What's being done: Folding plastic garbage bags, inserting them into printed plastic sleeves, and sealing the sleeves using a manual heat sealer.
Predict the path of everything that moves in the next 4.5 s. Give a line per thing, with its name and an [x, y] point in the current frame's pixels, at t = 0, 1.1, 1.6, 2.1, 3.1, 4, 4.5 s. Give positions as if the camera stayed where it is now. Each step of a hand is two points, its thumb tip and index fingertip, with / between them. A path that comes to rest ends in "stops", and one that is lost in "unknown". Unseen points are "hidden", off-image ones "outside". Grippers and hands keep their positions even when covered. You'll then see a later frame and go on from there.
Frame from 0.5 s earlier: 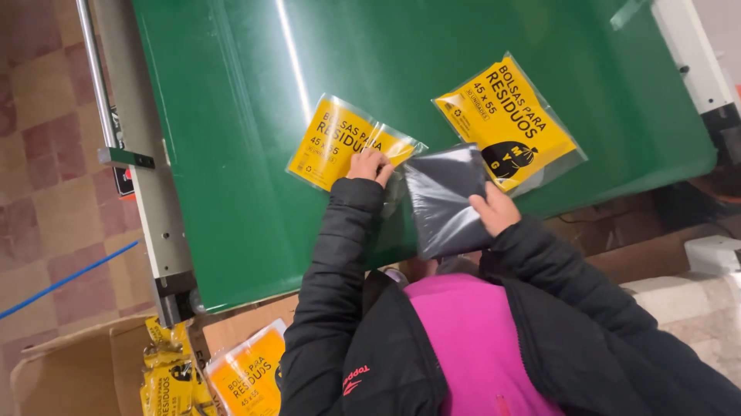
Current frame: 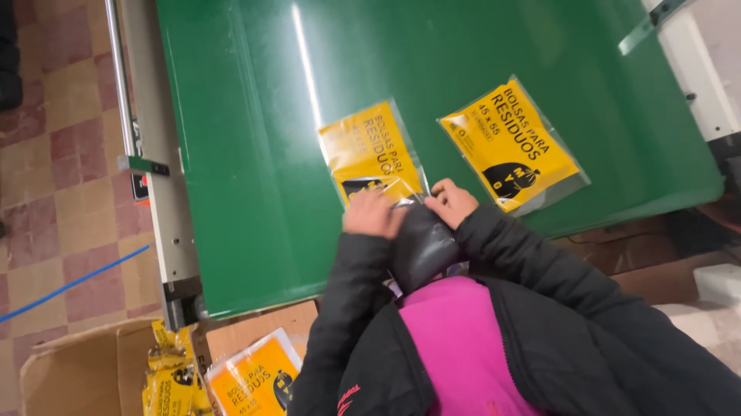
yellow printed plastic sleeve: [370, 156] [499, 118] [533, 93] [516, 102] outside outside outside
yellow printed plastic sleeve: [512, 147] [512, 147] [512, 147] [542, 130] hidden [726, 335] [687, 309]
left hand: [403, 206]/[390, 203] [432, 178]/[426, 171] [545, 130]/[530, 98] [562, 139]/[528, 98] [666, 283]/[687, 275] outside/[738, 275] [733, 256]/[704, 241]
right hand: [425, 204]/[433, 195] [546, 104]/[546, 111] [577, 140]/[580, 142] [571, 140]/[577, 142] outside outside outside

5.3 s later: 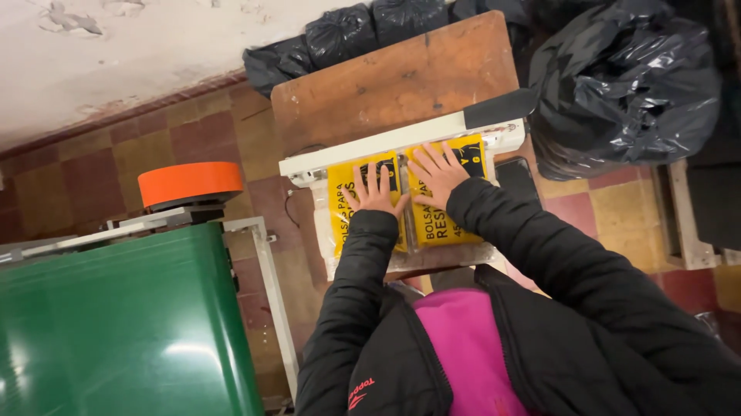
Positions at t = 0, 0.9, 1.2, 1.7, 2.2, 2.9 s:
yellow printed plastic sleeve: [449, 192] [440, 202] [448, 208] stops
white heat sealer arm: [411, 135] [389, 153] [397, 152] stops
left hand: [408, 196]/[384, 165] [436, 203]/[423, 168] [405, 187]/[400, 168] [404, 200]/[373, 173] [407, 212]/[370, 182] [408, 213]/[370, 185]
right hand: [415, 200]/[411, 161] [442, 134]/[455, 124] [453, 140]/[468, 128] [451, 132]/[466, 116] stops

